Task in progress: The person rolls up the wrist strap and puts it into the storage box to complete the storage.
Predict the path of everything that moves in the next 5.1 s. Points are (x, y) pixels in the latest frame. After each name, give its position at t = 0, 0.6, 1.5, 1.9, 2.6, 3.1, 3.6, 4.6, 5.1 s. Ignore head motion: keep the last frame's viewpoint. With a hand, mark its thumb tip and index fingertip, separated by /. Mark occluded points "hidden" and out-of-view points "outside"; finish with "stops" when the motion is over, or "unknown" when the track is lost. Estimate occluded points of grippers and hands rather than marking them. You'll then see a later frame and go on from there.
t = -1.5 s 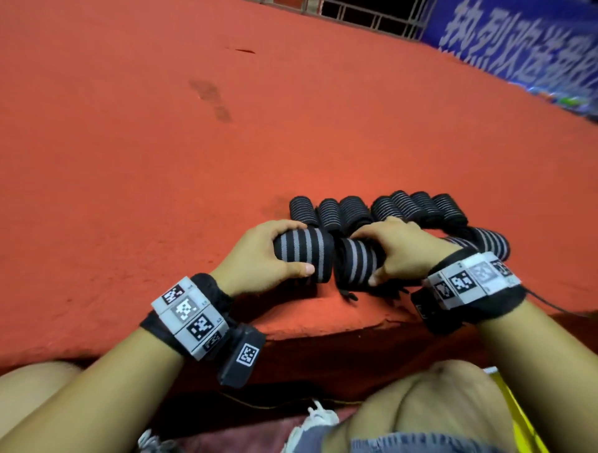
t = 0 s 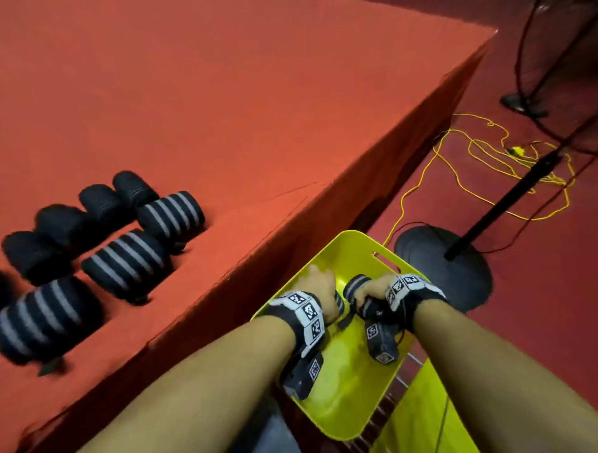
black rolled strap with wide grey stripes: (338, 302) (353, 302) (353, 304) (356, 296) (350, 294) stops
black rolled strap with wide grey stripes: (357, 289) (372, 319) (369, 322) (373, 316) (381, 328) stops
black rolled strap with wide grey stripes: (47, 318) (47, 318) (47, 318) (47, 318) (47, 318) (54, 309) (63, 318) (363, 295) (348, 324)
black rolled strap with wide grey stripes: (128, 265) (128, 265) (128, 265) (128, 265) (128, 265) (124, 270) (127, 281) (378, 335) (356, 336)
left hand: (331, 309)/(327, 287) (347, 306)/(345, 287) (347, 311)/(349, 289) (354, 297)/(349, 281) (315, 242)/(325, 222) (66, 306)/(51, 283) (86, 345)/(56, 290) (349, 306)/(354, 269) (332, 330)/(349, 304)
right hand: (354, 307)/(370, 307) (366, 325)/(384, 316) (362, 322)/(379, 312) (370, 320)/(380, 306) (330, 257)/(327, 240) (137, 279)/(96, 242) (138, 299)/(112, 265) (352, 329)/(363, 305) (343, 348)/(362, 327)

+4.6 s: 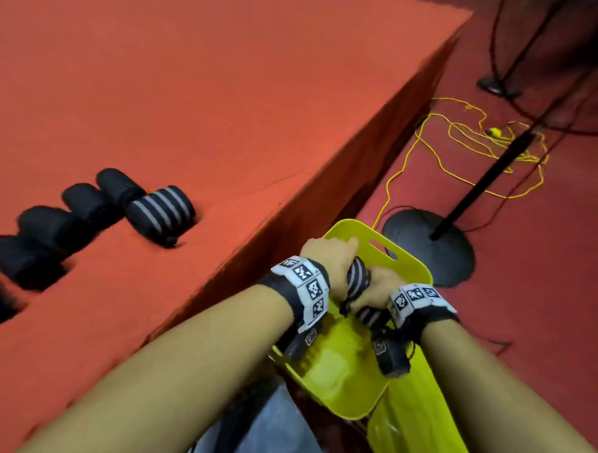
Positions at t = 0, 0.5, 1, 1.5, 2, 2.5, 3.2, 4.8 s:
black rolled strap with wide grey stripes: (356, 278) (341, 311) (339, 316) (338, 309) (333, 306) (328, 303) stops
black rolled strap with wide grey stripes: (372, 316) (350, 324) (352, 324) (350, 315) (351, 317) stops
black rolled strap with wide grey stripes: (161, 214) (161, 214) (161, 214) (161, 214) (161, 214) (152, 226) (156, 248) hidden
left hand: (343, 290)/(347, 255) (328, 316)/(342, 289) (328, 316)/(340, 292) (329, 308)/(332, 297) (213, 247)/(221, 228) outside outside unknown
right hand: (348, 312)/(357, 289) (340, 332)/(356, 311) (346, 332)/(359, 304) (344, 314)/(351, 304) (247, 242)/(219, 222) (148, 219)/(147, 203) (184, 257)/(163, 230) unknown

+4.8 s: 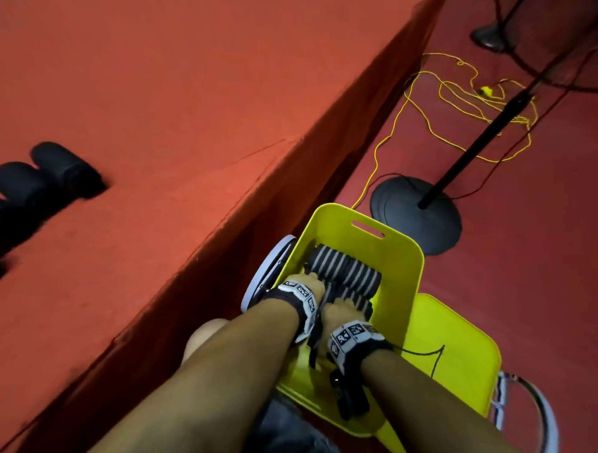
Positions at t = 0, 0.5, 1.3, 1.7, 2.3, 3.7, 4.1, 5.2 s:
black rolled strap with wide grey stripes: hidden (319, 335) (336, 344) stops
black rolled strap with thin stripes: outside outside outside outside outside outside (296, 280) (313, 328)
black rolled strap with thin stripes: outside outside outside outside outside outside (322, 222) (333, 246)

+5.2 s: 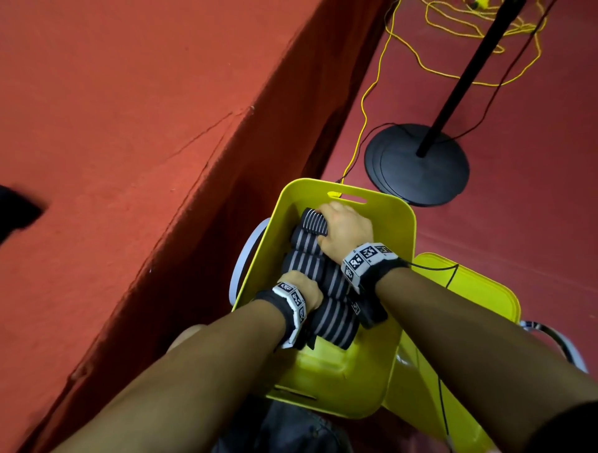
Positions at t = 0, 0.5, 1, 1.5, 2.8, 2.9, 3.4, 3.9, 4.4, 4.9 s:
black rolled strap with thin stripes: (306, 313) (295, 316) (281, 320) stops
black rolled strap with thin stripes: (315, 221) (300, 225) hidden hidden hidden hidden (307, 225) stops
black rolled strap with thin stripes: outside outside outside outside outside outside (151, 257) (327, 250) (323, 249) (319, 255)
black rolled strap with thin stripes: outside outside outside outside outside outside (222, 204) (345, 230) (343, 230) (334, 230)
left hand: (308, 297)/(302, 294) (311, 282)/(309, 279) (178, 240)/(182, 225) outside outside outside (151, 292)/(130, 237) (317, 261)/(310, 237) (310, 270)/(310, 248) (311, 269)/(311, 256)
right hand: (321, 237)/(322, 214) (315, 240)/(310, 214) (219, 217)/(214, 199) outside outside outside (225, 243)/(227, 203) (350, 240)/(357, 227) (350, 246)/(355, 225) (339, 244)/(343, 231)

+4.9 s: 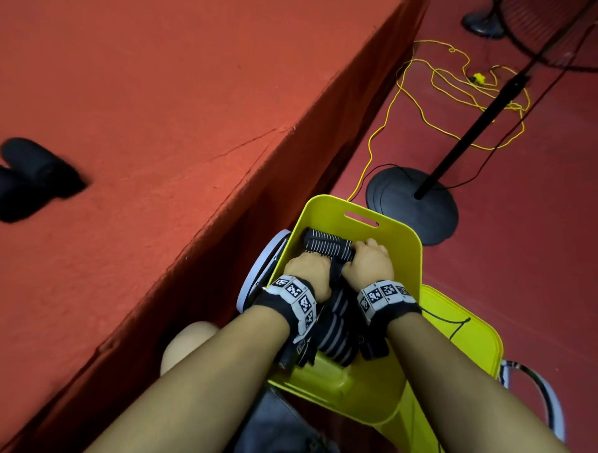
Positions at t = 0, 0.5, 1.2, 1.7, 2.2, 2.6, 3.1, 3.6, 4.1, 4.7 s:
black rolled strap with thin stripes: (332, 271) (311, 274) (311, 274) (311, 274) (311, 274) hidden hidden hidden hidden hidden
black rolled strap with thin stripes: (346, 250) hidden hidden hidden hidden hidden (361, 250) stops
black rolled strap with thin stripes: (17, 194) (17, 194) outside (45, 210) (288, 256) (337, 276) (323, 266) (323, 263) (315, 258) (313, 265)
black rolled strap with thin stripes: (43, 167) (43, 167) (30, 160) (106, 194) (334, 230) (354, 254) (346, 270) (345, 271) (339, 269) (345, 273)
left hand: (323, 283)/(323, 271) (204, 214)/(207, 193) outside (63, 232)/outside (274, 284)/(273, 249) (326, 291)/(331, 271) (313, 297)/(317, 277) (311, 287)/(315, 267) (310, 286)/(312, 281) (444, 316)/(448, 299)
right hand: (350, 263)/(354, 252) (263, 201)/(263, 191) (22, 179)/(38, 159) (105, 227)/(106, 190) (333, 264)/(345, 231) (359, 264)/(367, 251) (348, 279)/(357, 260) (347, 278)/(352, 261) (347, 273)/(345, 260) (476, 339)/(484, 332)

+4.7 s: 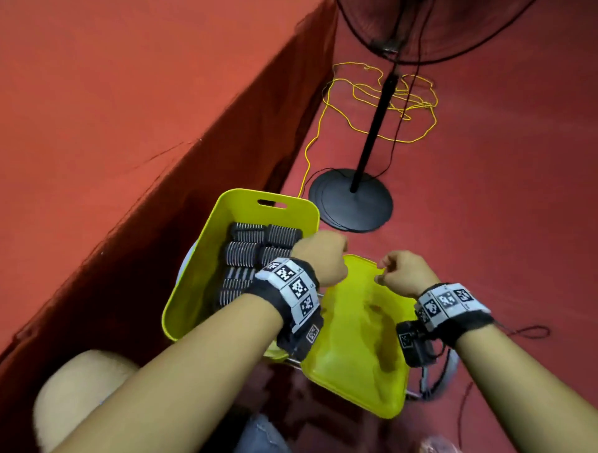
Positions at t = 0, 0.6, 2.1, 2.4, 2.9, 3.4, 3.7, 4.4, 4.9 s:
yellow plastic box lid: (360, 334) (371, 331) (236, 269) (234, 262) (242, 269) (246, 268) (245, 270) (253, 270) (257, 275)
left hand: (337, 261)/(343, 250) (348, 319)/(335, 297) (174, 315)/(182, 262) (182, 316)/(189, 268) (196, 350)/(194, 286) (196, 349)/(196, 285) (194, 350)/(186, 303) (204, 250)/(215, 237) (235, 193)/(237, 183)
right hand: (377, 280)/(381, 273) (392, 328)/(407, 312) (325, 297)/(306, 277) (286, 307)/(303, 272) (263, 329)/(305, 288) (254, 367)/(300, 290) (261, 359)/(299, 283) (315, 249)/(314, 237) (307, 204)/(311, 201)

